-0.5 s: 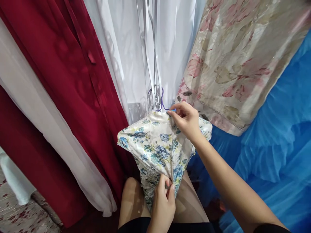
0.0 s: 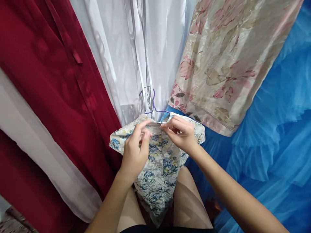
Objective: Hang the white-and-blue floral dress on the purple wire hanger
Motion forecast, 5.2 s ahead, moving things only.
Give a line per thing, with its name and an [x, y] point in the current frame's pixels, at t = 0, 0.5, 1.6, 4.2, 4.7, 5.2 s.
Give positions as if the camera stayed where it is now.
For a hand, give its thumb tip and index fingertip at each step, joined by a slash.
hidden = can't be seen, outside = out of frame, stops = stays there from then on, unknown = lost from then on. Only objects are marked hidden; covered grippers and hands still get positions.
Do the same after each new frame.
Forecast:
white-and-blue floral dress: [158, 162] [159, 161] [167, 151] [163, 208] [191, 213] [177, 201]
left hand: [150, 135]/[153, 127] [151, 118]/[152, 121] [128, 153]/[130, 153] outside/[205, 219] [156, 226]/[149, 212] [133, 192]/[135, 182]
right hand: [164, 127]/[163, 131] [160, 136]/[161, 140] [176, 156]/[176, 159] unknown

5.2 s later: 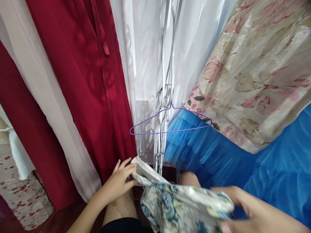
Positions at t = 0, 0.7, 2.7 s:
white-and-blue floral dress: [180, 206] [163, 156] [164, 162]
left hand: [136, 184]/[139, 175] [130, 136]/[132, 138] [122, 128]/[123, 126]
right hand: [214, 208]/[209, 184] [187, 138]/[183, 137] [218, 135]/[200, 138]

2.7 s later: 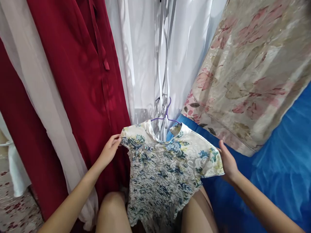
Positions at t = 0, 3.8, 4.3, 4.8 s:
white-and-blue floral dress: [165, 170] [151, 165] [149, 167] [148, 170]
left hand: [122, 137]/[123, 135] [134, 182]/[132, 177] [133, 183]/[132, 180] [130, 185]/[128, 179]

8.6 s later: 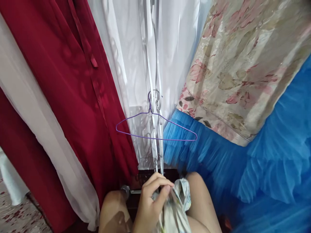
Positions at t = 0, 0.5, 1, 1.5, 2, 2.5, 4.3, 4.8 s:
white-and-blue floral dress: [176, 210] [196, 206] [170, 163] [161, 164] [157, 163] [157, 155] [153, 167] [157, 166]
left hand: [172, 186]/[177, 189] [161, 219]/[160, 215] [148, 173]/[143, 179] [116, 157]/[119, 160] [118, 123]/[121, 118] [117, 116]/[118, 124] [140, 174]/[136, 169] [154, 186]/[148, 177]

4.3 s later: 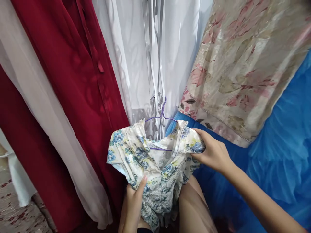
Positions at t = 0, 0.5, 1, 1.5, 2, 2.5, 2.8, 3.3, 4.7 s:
white-and-blue floral dress: [156, 168] [160, 167] [159, 165] [162, 162] [164, 163] [161, 161] [161, 162] [168, 164] [195, 186]
left hand: [144, 175]/[139, 170] [158, 187]/[151, 178] [161, 188]/[152, 177] [168, 198]/[160, 184] [170, 197]/[170, 209] [175, 194]/[174, 200] [167, 188]/[167, 189] [165, 136]/[166, 139] [183, 181]/[189, 192]
right hand: [193, 149]/[192, 131] [195, 167]/[197, 164] [170, 177]/[173, 191] [171, 196]/[178, 210] [171, 195]/[171, 203] [169, 138]/[169, 141] [170, 132]/[170, 135] [168, 141]/[169, 146] unknown

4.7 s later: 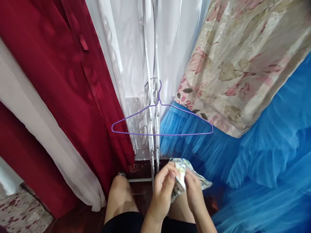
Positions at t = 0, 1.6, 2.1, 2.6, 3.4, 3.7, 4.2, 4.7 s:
white-and-blue floral dress: [185, 176] [163, 205] [150, 177] [147, 160] [148, 163] [146, 168] [147, 164] [155, 160]
left hand: [173, 172]/[179, 181] [139, 183]/[128, 184] [111, 150]/[110, 150] [112, 127]/[117, 129] [116, 139]/[109, 138] [108, 139]/[96, 141] [103, 135]/[110, 132] [141, 121]/[136, 116]

